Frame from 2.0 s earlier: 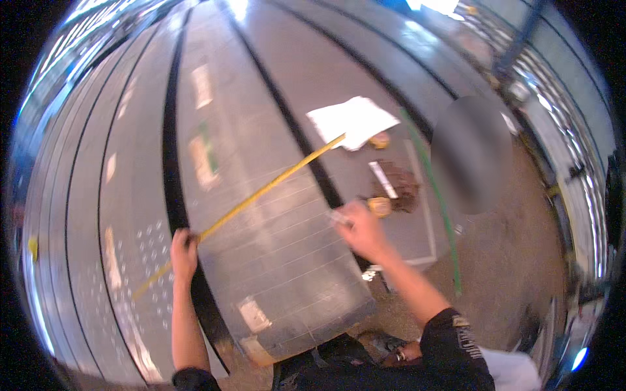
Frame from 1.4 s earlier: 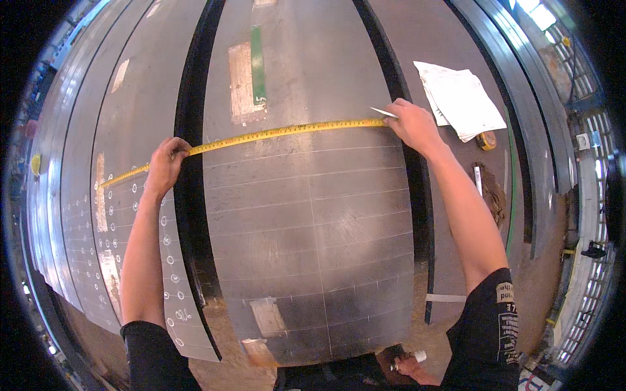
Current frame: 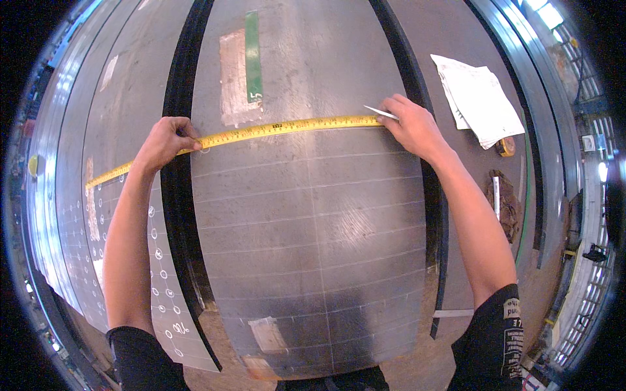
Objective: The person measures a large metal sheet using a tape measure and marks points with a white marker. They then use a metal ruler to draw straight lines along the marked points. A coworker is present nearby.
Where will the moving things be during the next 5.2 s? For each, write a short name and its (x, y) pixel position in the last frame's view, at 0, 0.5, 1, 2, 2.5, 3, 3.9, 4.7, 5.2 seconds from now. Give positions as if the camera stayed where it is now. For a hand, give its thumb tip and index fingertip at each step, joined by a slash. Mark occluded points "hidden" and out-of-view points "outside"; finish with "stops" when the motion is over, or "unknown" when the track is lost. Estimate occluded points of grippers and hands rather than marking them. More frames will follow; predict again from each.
flat white chalk marker: (382, 113) (385, 113) (384, 112) (355, 143) (347, 138) (346, 138) (346, 138) (384, 183) (381, 140)
right hand: (384, 119)/(384, 109) (385, 120)/(385, 111) (383, 120)/(385, 110) (360, 152)/(365, 153) (349, 147)/(355, 151) (348, 148)/(355, 152) (348, 148)/(356, 152) (386, 190)/(396, 193) (383, 152)/(389, 156)

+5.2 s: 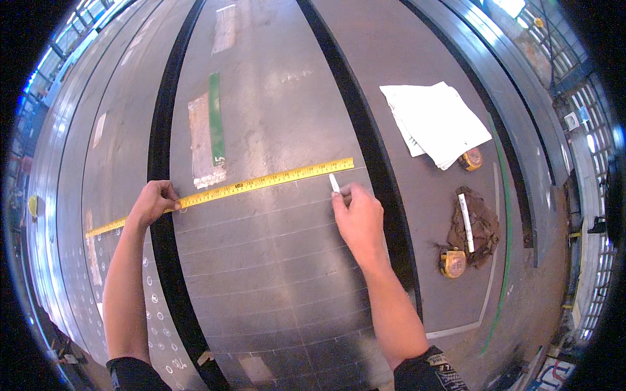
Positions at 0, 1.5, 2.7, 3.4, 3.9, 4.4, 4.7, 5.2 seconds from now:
flat white chalk marker: (335, 184) (356, 203) (353, 176) (269, 246) (245, 199) (241, 201) (238, 216) (216, 207)
left hand: (176, 209)/(171, 203) (174, 209)/(169, 202) (176, 209)/(169, 202) (182, 205)/(178, 196) stops
right hand: (337, 195)/(345, 197) (359, 211)/(368, 212) (355, 187)/(361, 189) (274, 257)/(287, 255) (247, 210)/(257, 210) (242, 209)/(252, 210) (238, 218)/(248, 217) (220, 218)/(230, 218)

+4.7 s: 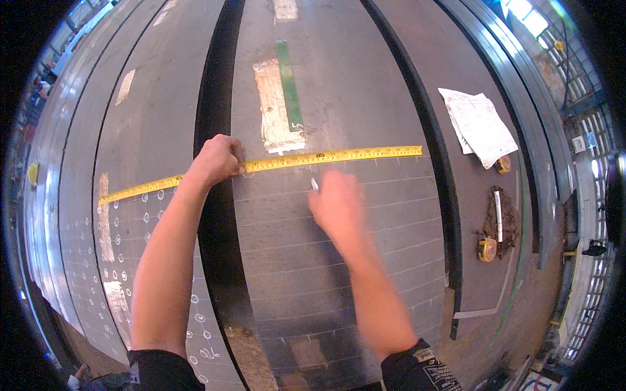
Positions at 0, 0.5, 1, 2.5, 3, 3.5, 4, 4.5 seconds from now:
yellow measuring tape strip: (262, 165) (259, 165) (258, 166) (253, 165) (253, 165) (254, 165) (254, 163) (184, 336)
flat white chalk marker: (315, 186) (288, 175) (287, 173) (279, 184) (262, 179) (260, 178) (321, 341) (368, 386)
left hand: (239, 173)/(236, 162) (241, 172)/(236, 160) (242, 172)/(238, 161) (242, 170)/(239, 158) (240, 165)/(242, 159) (242, 163)/(245, 158) (235, 153)/(238, 149) (168, 321)/(167, 314)
right hand: (316, 188)/(325, 188) (292, 187)/(303, 188) (289, 182)/(299, 185) (287, 193)/(294, 169) (262, 186)/(275, 187) (258, 190)/(270, 187) (324, 348)/(337, 340) outside/(380, 379)

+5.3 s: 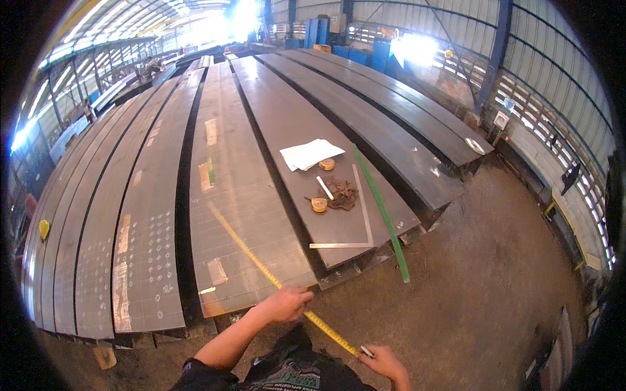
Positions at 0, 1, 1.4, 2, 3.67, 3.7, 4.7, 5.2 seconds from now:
yellow measuring tape strip: (274, 281) (381, 217) (381, 209) stops
flat white chalk marker: (367, 352) (398, 243) (393, 240) (405, 239) (287, 227) (290, 230) (285, 257) (292, 260)
L-shaped metal square ruler: (366, 213) (363, 215) (372, 237) (388, 219) (264, 199) (265, 200) (263, 206) (266, 209)
left hand: (306, 309)/(308, 301) (321, 255)/(318, 259) (322, 274)/(324, 277) (332, 289)/(333, 291) (250, 180)/(247, 176) stops
right hand: (357, 357)/(362, 357) (391, 245)/(394, 244) (385, 241)/(385, 248) (395, 243)/(391, 251) (279, 226)/(286, 226) (279, 229)/(287, 229) (280, 258)/(286, 252) (285, 260)/(291, 255)

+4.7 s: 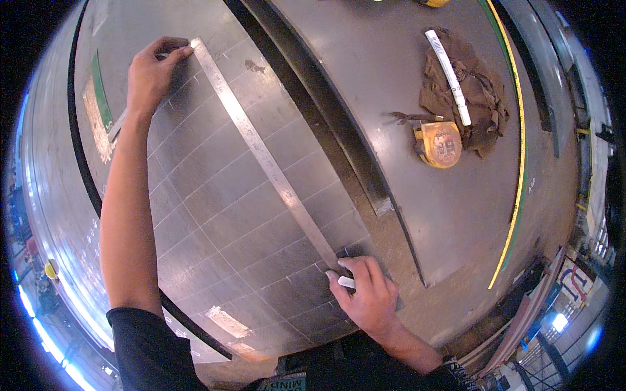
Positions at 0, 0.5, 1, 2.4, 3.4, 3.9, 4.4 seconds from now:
flat white chalk marker: (347, 282) (363, 286) (362, 289) (369, 289) (365, 286) (359, 290) (359, 289)
L-shaped metal square ruler: (248, 132) (259, 133) (262, 137) (250, 111) (257, 120) (260, 132) (260, 132)
left hand: (188, 47)/(183, 43) (188, 44)/(183, 40) (188, 37)/(183, 33) (193, 41)/(186, 38) (194, 36)/(189, 34) (188, 35)/(186, 31) (188, 33)/(184, 31)
right hand: (335, 278)/(346, 265) (345, 279)/(358, 268) (345, 281)/(356, 268) (349, 279)/(361, 269) (348, 278)/(359, 267) stops

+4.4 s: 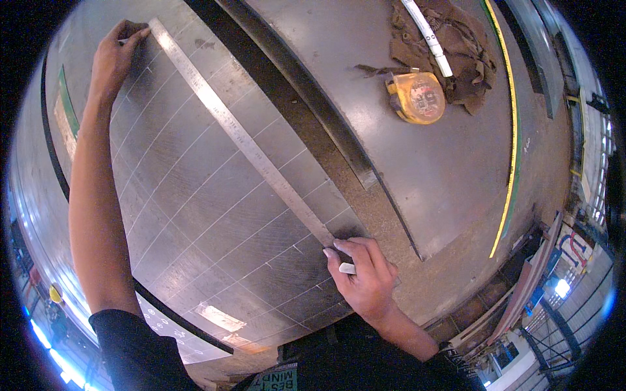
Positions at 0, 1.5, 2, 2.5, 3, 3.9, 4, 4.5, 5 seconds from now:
flat white chalk marker: (347, 269) (357, 265) (356, 262) (350, 263) (348, 263) (227, 48) (193, 30) (178, 43) (271, 156)
L-shaped metal square ruler: (219, 111) (206, 93) (207, 95) (219, 112) (221, 113) (226, 104) (225, 106) (231, 110) (229, 105)
left hand: (143, 29)/(141, 28) (147, 36)/(143, 31) (177, 59)/(145, 32) (181, 66)/(161, 39) (200, 96)/(157, 37) (210, 102)/(166, 41) (210, 102)/(167, 40) (207, 97)/(166, 40) (210, 104)/(165, 36)
right hand: (329, 255)/(341, 244) (336, 257)/(346, 249) (333, 255)/(346, 248) (333, 253)/(343, 245) (330, 253)/(342, 246) (252, 64)/(257, 53) (215, 41)/(224, 33) (194, 54)/(205, 42) (304, 191)/(299, 173)

